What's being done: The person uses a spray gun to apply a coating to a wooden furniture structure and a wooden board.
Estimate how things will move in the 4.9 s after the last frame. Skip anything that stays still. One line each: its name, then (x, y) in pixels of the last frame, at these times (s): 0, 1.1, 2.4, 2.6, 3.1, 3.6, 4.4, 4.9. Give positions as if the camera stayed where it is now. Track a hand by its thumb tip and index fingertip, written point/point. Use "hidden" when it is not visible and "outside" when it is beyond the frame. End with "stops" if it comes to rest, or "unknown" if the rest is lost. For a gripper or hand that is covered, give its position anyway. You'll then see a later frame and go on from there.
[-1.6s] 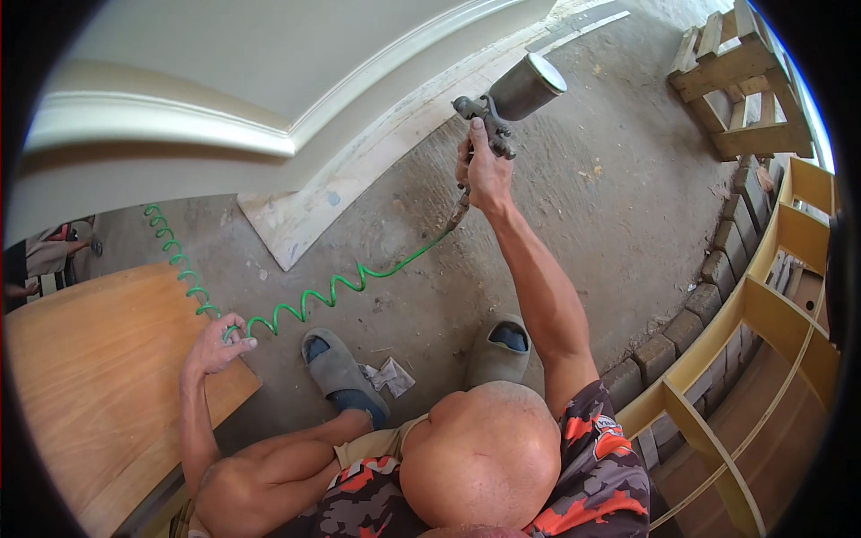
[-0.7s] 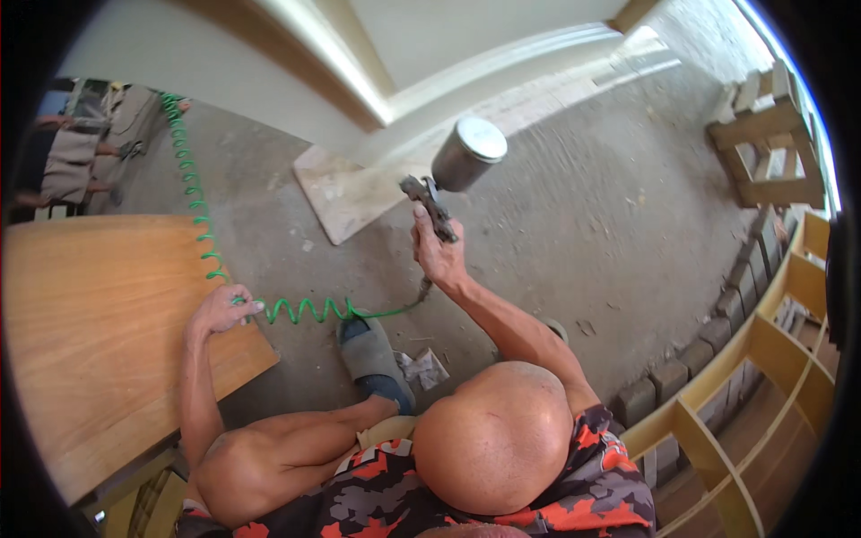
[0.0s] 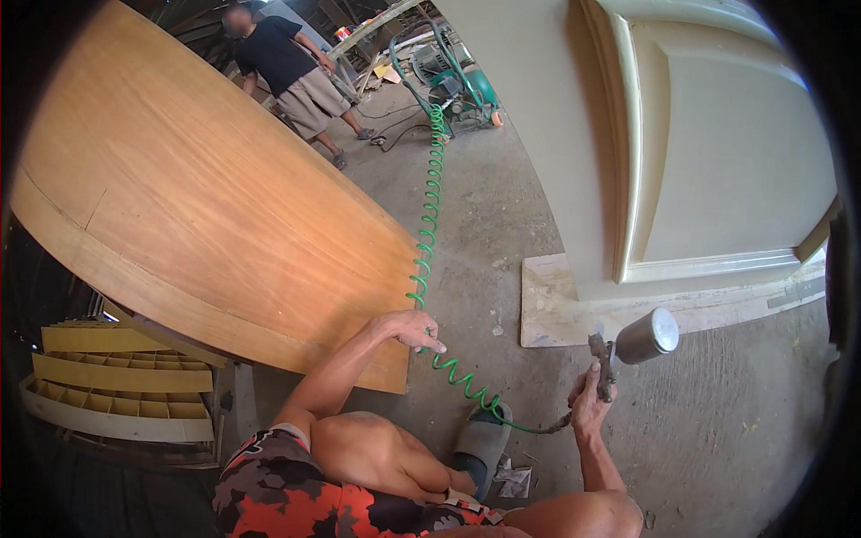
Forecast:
metal spray gun with paint cup: (609, 358) (759, 343) (801, 330) (783, 337) (721, 353) (643, 357) (619, 352) (693, 350)
green coiled air hose: (439, 360) (522, 370) (562, 380) (542, 377) (491, 369) (449, 361) (442, 360) (472, 361)
left hand: (443, 353)/(426, 345) (497, 378)/(489, 361) (518, 393)/(519, 372) (503, 385)/(503, 367) (467, 365)/(461, 350) (439, 351)/(429, 342) (435, 349)/(423, 341) (459, 355)/(448, 344)
right hand: (597, 362)/(584, 382) (749, 338)/(735, 352) (796, 322)/(786, 334) (777, 331)/(766, 343) (711, 349)/(695, 368) (630, 358)/(618, 378) (603, 356)/(595, 371) (682, 345)/(668, 365)

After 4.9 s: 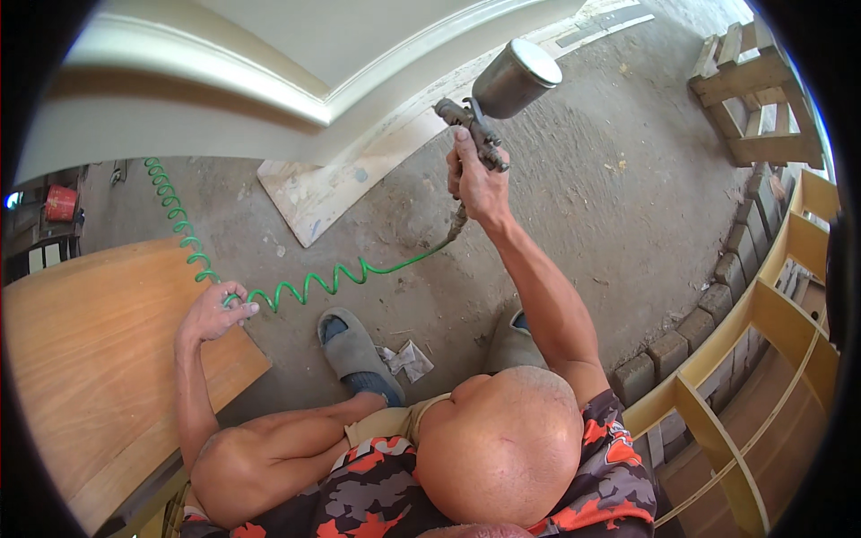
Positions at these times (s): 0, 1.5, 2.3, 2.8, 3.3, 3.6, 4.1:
metal spray gun with paint cup: (479, 126) (666, 42) (568, 88) (454, 147) (368, 199) (400, 175) (534, 97)
green coiled air hose: (273, 301) (366, 241) (314, 286) (281, 308) (260, 323) (266, 320) (303, 284)
left hand: (255, 309)/(243, 306) (323, 303)/(315, 276) (283, 313)/(275, 302) (259, 319)/(251, 313) (242, 325)/(235, 322) (246, 326)/(239, 322) (272, 311)/(267, 297)
right hand: (460, 129)/(458, 159) (656, 32)/(644, 39) (557, 93)/(548, 114) (444, 156)/(446, 183) (358, 210)/(368, 238) (387, 189)/(395, 218) (525, 101)/(514, 119)

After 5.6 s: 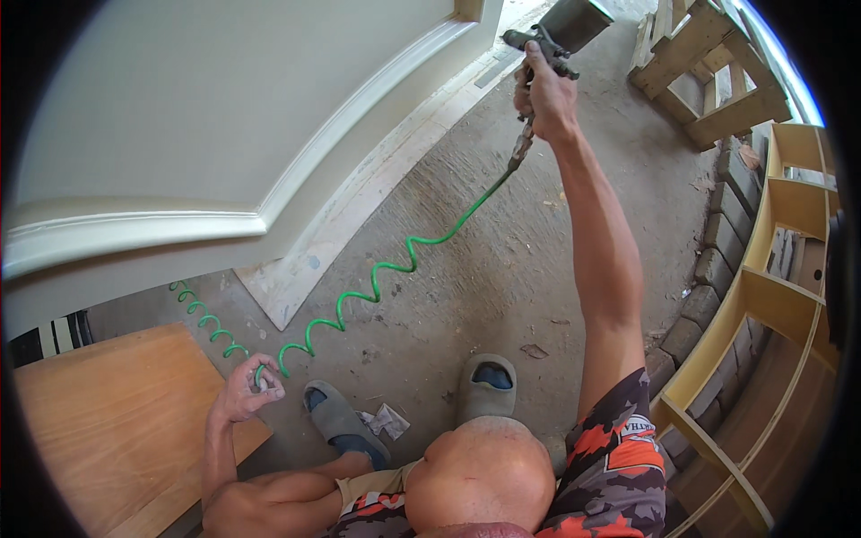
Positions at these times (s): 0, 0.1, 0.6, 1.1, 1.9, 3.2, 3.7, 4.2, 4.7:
metal spray gun with paint cup: (548, 47) (532, 60) (434, 142) (340, 240) (302, 294) (524, 37) (573, 11) (523, 49) (405, 139)
green coiled air hose: (308, 342) (302, 347) (274, 374) (254, 394) (248, 396) (265, 351) (291, 336) (275, 356) (255, 388)
left hand: (280, 395)/(275, 370) (277, 394)/(271, 373) (256, 397)/(250, 384) (242, 405)/(236, 396) (235, 403)/(230, 396) (237, 410)/(235, 381) (256, 417)/(254, 381) (246, 414)/(243, 384) (233, 416)/(230, 394)
right hand: (530, 44)/(525, 68) (512, 55)/(508, 83) (414, 144)/(418, 175) (323, 250)/(334, 276) (284, 312)/(293, 322) (491, 32)/(491, 50) outside/(539, 13) (499, 45)/(501, 68) (381, 143)/(391, 173)

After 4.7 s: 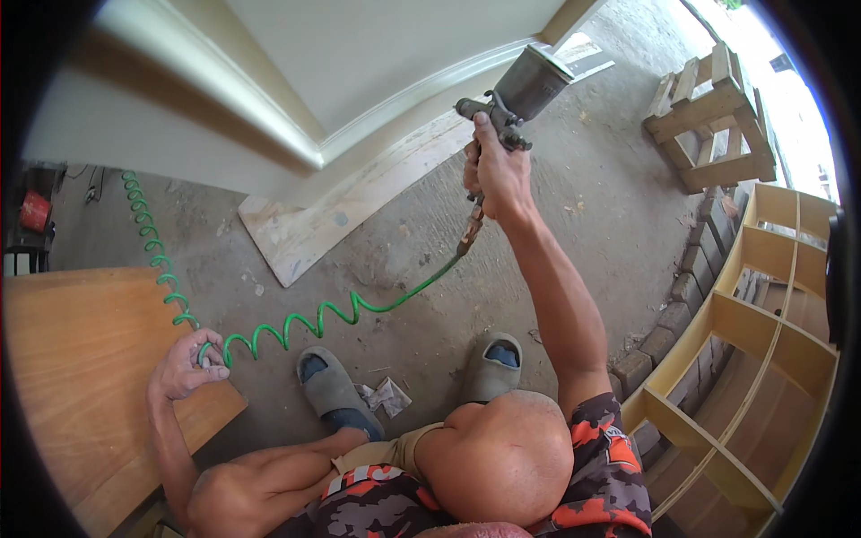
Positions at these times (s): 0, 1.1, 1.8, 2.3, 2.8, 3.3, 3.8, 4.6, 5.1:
metal spray gun with paint cup: (502, 118) (498, 109) (593, 61) (631, 56) (620, 72) (550, 117) (399, 203) (336, 302) (353, 301)
green coiled air hose: (254, 344) (246, 346) (293, 299) (347, 291) (353, 294) (305, 324) (260, 343) (295, 328) (305, 335)
left hand: (225, 375)/(221, 350) (223, 375)/(218, 355) (247, 378)/(248, 335) (298, 396)/(296, 344) (312, 385)/(305, 338) (275, 325)/(274, 329) (245, 326)/(241, 329) (281, 288)/(289, 297) (317, 275)/(322, 302)
right hand: (479, 115)/(479, 143) (477, 104)/(473, 129) (572, 53)/(563, 62) (612, 43)/(601, 50) (609, 64)/(601, 75) (534, 116)/(528, 141) (378, 211)/(378, 241) (329, 330)/(334, 327) (345, 326)/(349, 320)

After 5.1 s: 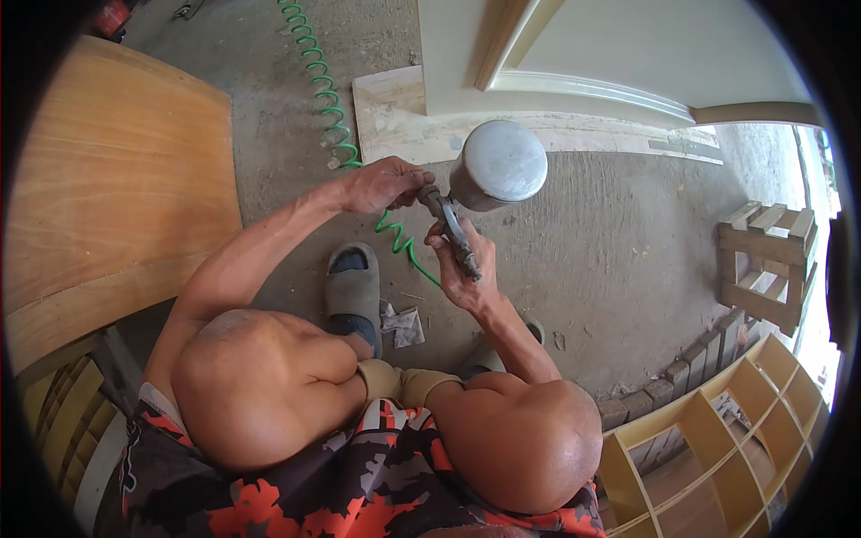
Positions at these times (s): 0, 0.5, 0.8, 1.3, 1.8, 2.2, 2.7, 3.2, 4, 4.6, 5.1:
metal spray gun with paint cup: (451, 218) (469, 184) (461, 173) (466, 168) (492, 178) (482, 181) (468, 171) (544, 164) (647, 163) (686, 167) (701, 168)
green coiled air hose: (382, 225) (374, 197) (341, 223) (370, 153) (360, 182) (377, 172) (356, 186) (356, 220) (417, 253) (455, 264) (478, 263)
left hand: (431, 176)/(416, 204) (378, 194)/(366, 179) (330, 223)/(313, 216) (381, 217)/(389, 187) (446, 245)/(456, 240) (445, 249)/(455, 245) (353, 194)/(357, 171) (352, 234)/(344, 212) (389, 274)/(407, 247) (431, 302)/(435, 260) (471, 301)/(460, 269)
right hand: (432, 237)/(436, 234) (451, 197)/(446, 203) (436, 193)/(441, 191) (443, 180)/(439, 187) (469, 187)/(457, 192) (456, 192)/(452, 202) (444, 187)/(446, 194) (521, 167)/(515, 181) (632, 159)/(622, 171) (677, 161)/(666, 173) (695, 160)/(684, 161)

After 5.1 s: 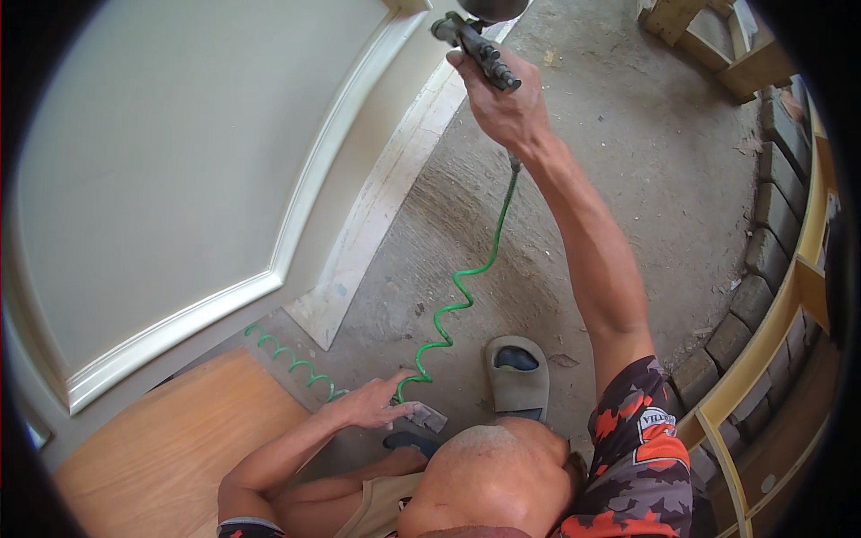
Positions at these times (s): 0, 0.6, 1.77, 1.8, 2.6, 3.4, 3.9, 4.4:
metal spray gun with paint cup: (478, 43) (447, 83) outside outside (407, 160) (333, 338) (331, 352) (361, 260)
green coiled air hose: (417, 367) (410, 358) (417, 356) (416, 356) (368, 399) (340, 431) (340, 435) (344, 418)
left hand: (418, 409)/(413, 377) (415, 396)/(411, 368) (429, 397)/(422, 387) (429, 397)/(421, 389) (383, 426)/(367, 425) (356, 452)/(338, 448) (356, 455)/(342, 451) (361, 440)/(346, 435)
right hand: (449, 60)/(460, 68) (429, 107)/(437, 117) outside/(532, 17) outside/(528, 22) (392, 191)/(413, 194) (331, 356)/(334, 350) (337, 370)/(335, 360) (359, 287)/(375, 283)

